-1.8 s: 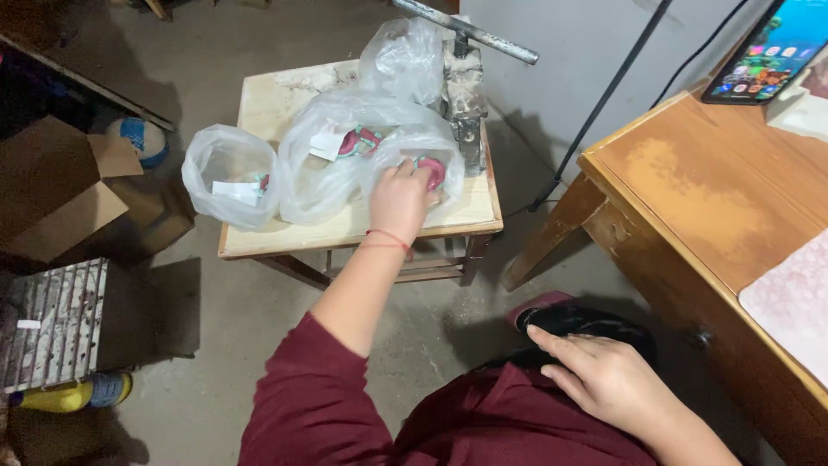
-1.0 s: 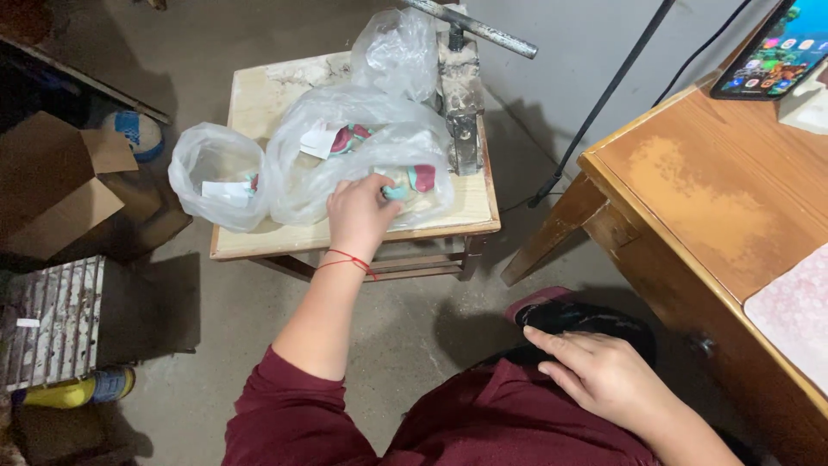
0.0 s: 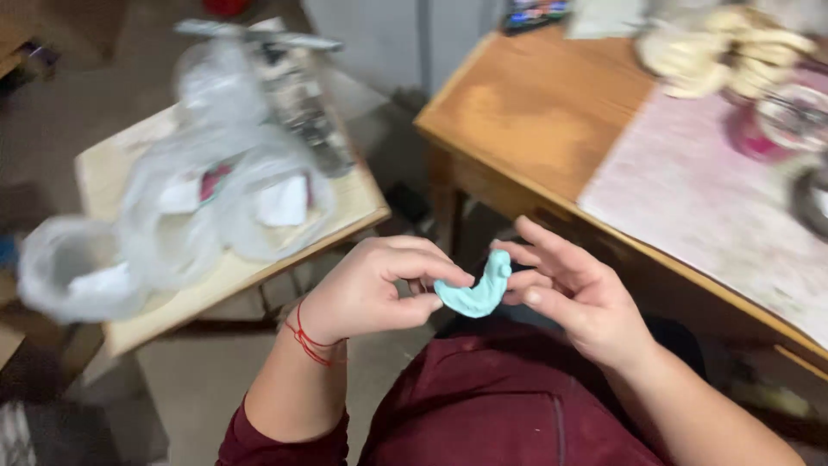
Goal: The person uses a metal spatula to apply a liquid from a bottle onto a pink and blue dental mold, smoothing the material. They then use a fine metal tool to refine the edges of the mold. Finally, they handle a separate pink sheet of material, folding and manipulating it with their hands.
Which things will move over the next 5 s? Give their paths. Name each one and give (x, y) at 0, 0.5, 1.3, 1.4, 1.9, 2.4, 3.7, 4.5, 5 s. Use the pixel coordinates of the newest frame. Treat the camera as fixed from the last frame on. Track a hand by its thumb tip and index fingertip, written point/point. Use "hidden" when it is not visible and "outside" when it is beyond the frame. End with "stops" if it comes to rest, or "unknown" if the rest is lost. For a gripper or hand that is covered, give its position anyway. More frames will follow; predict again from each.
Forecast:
light teal dental mold: (476, 295) (696, 337) (758, 335) (755, 332) (746, 308) (746, 316) (732, 275) (717, 271) (717, 271)
left hand: (438, 298)/(470, 284) (676, 316)/(702, 288) (777, 366)/(809, 284) (778, 364)/(811, 283) (786, 344)/(781, 258) (790, 355)/(784, 273) (743, 309)/(771, 243) (697, 233)/(699, 200) (691, 232)/(697, 209)
right hand: (529, 298)/(523, 224) (760, 362)/(780, 314) outside outside (809, 351)/outside (794, 345)/outside outside unknown

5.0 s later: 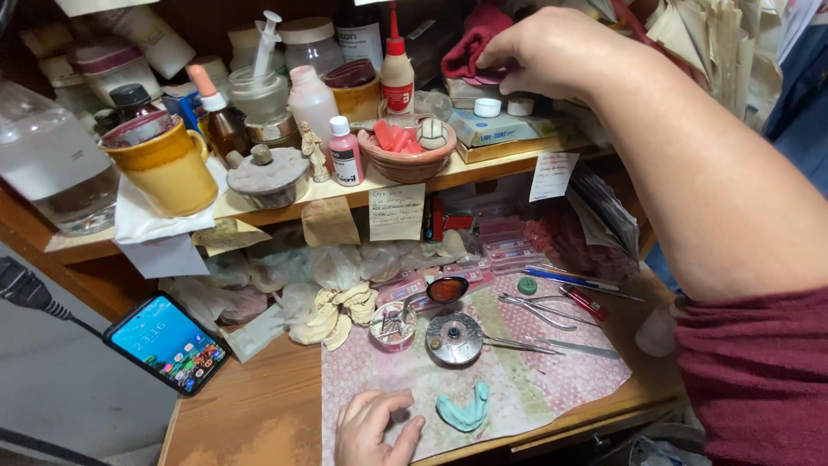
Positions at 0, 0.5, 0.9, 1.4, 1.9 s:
right hand: (510, 88)/(482, 64) (504, 84)/(468, 79) (512, 86)/(483, 80) unknown

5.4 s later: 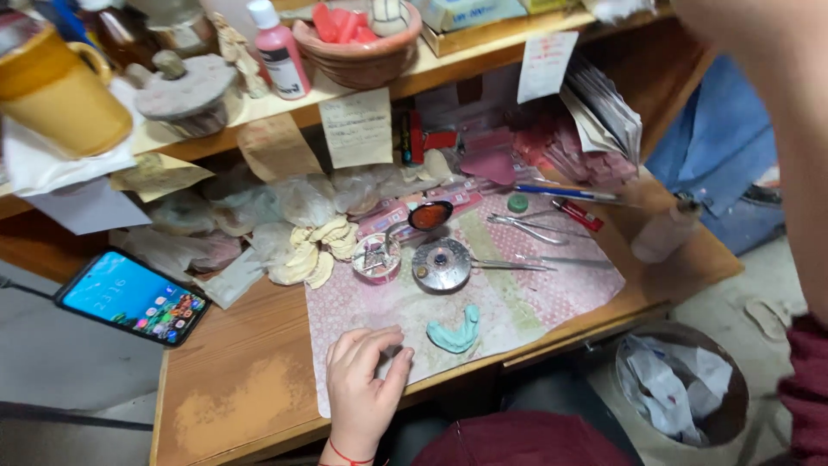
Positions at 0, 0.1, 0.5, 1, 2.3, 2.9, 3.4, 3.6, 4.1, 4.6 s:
pink wax sheet: hidden hidden (492, 146) (489, 166) (520, 236) (459, 329) (454, 260) (453, 261) (465, 246) (444, 283)
left hand: (409, 350)/(402, 341) (411, 351)/(404, 342) (415, 352)/(408, 345) (416, 349)/(409, 342) (445, 332)/(432, 317) (454, 339)/(435, 297) (384, 262)/(385, 249) (385, 242)/(384, 238) (410, 257)/(405, 268) (422, 268)/(419, 288)

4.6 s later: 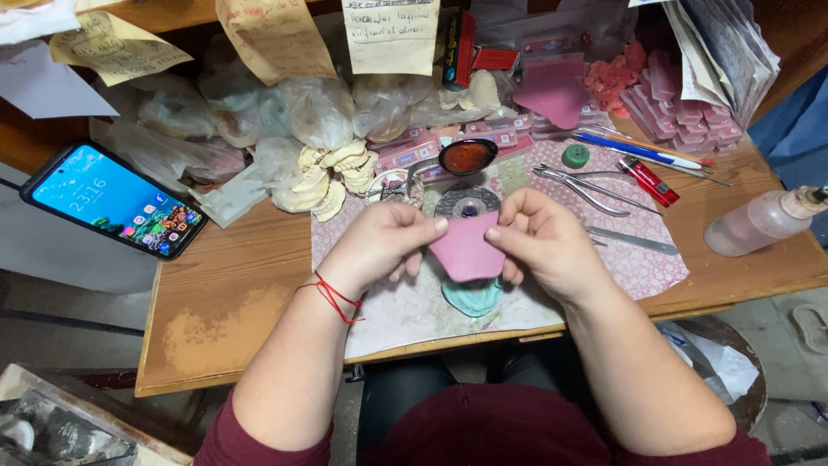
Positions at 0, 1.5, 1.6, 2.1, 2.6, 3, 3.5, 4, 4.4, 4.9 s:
pink wax sheet: (467, 246) (469, 229) (484, 209) (505, 191) (466, 226) (460, 225) (467, 229) (499, 208) (495, 210) (469, 242)
left hand: (444, 225)/(437, 246) (423, 205)/(378, 227) (419, 204)/(367, 232) (414, 190)/(398, 216) (440, 225)/(438, 249) (429, 226)/(432, 241) (431, 223)/(435, 216) (426, 213)/(434, 202) (418, 202)/(419, 198) (435, 224)/(430, 248)
right hand: (489, 232)/(504, 220) (502, 234)/(521, 217) (514, 221)/(532, 208) (529, 206)/(546, 200) (497, 232)/(518, 222) (513, 208)/(530, 209) (522, 209)/(505, 215) (527, 211)/(542, 198) (523, 213)/(541, 202) (499, 236)/(519, 224)

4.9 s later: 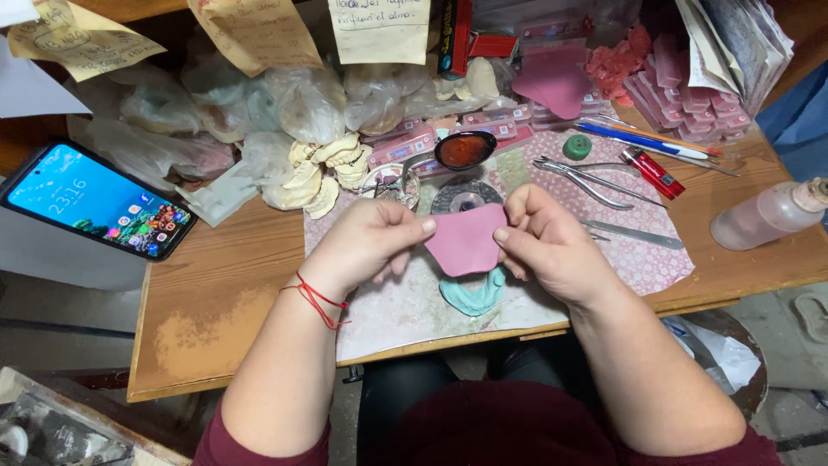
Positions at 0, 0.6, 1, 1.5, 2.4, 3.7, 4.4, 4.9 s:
pink wax sheet: (466, 239) (442, 217) (464, 219) (495, 190) (463, 222) (474, 232) (477, 222) (476, 221)
left hand: (430, 221)/(425, 246) (410, 213)/(409, 230) (421, 223)/(420, 215) (425, 224)/(428, 216) (428, 226)/(424, 245) (430, 221)/(437, 214) (416, 205)/(418, 198) (414, 204)/(403, 219)
right hand: (497, 232)/(518, 219) (507, 213)/(527, 206) (515, 214)/(515, 216) (522, 207)/(538, 197) (494, 230)/(512, 219) (506, 219)/(517, 202) (513, 214)/(528, 203) (511, 215)/(529, 209)

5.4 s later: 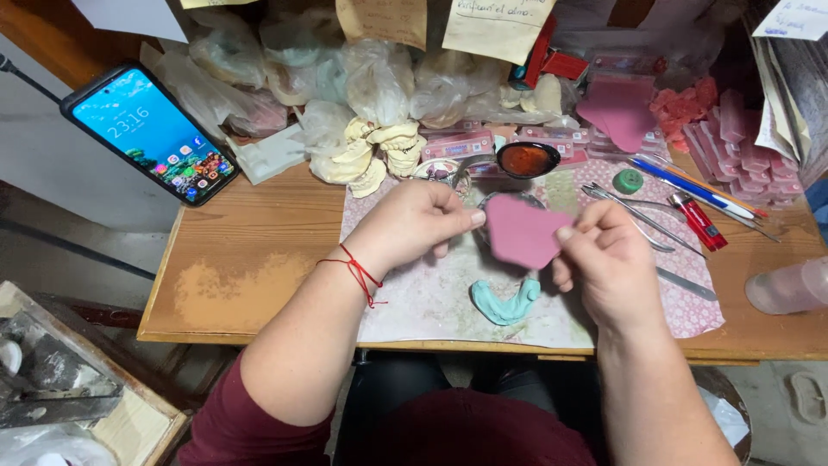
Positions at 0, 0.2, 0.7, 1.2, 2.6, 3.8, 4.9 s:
pink wax sheet: (525, 232) (507, 249) (484, 221) (517, 228) (506, 225) (536, 218) (508, 248)
left hand: (479, 219)/(466, 239) (478, 227)/(476, 242) (457, 209)/(460, 222) (482, 225)/(482, 226) (476, 224)/(472, 243) (479, 216)/(487, 202) (480, 223)/(470, 246)
right hand: (561, 229)/(580, 226) (547, 238)/(567, 232) (558, 228)/(575, 224) (555, 238)/(562, 221) (548, 234)/(567, 229) (575, 221)/(594, 210) (544, 241)/(565, 231)

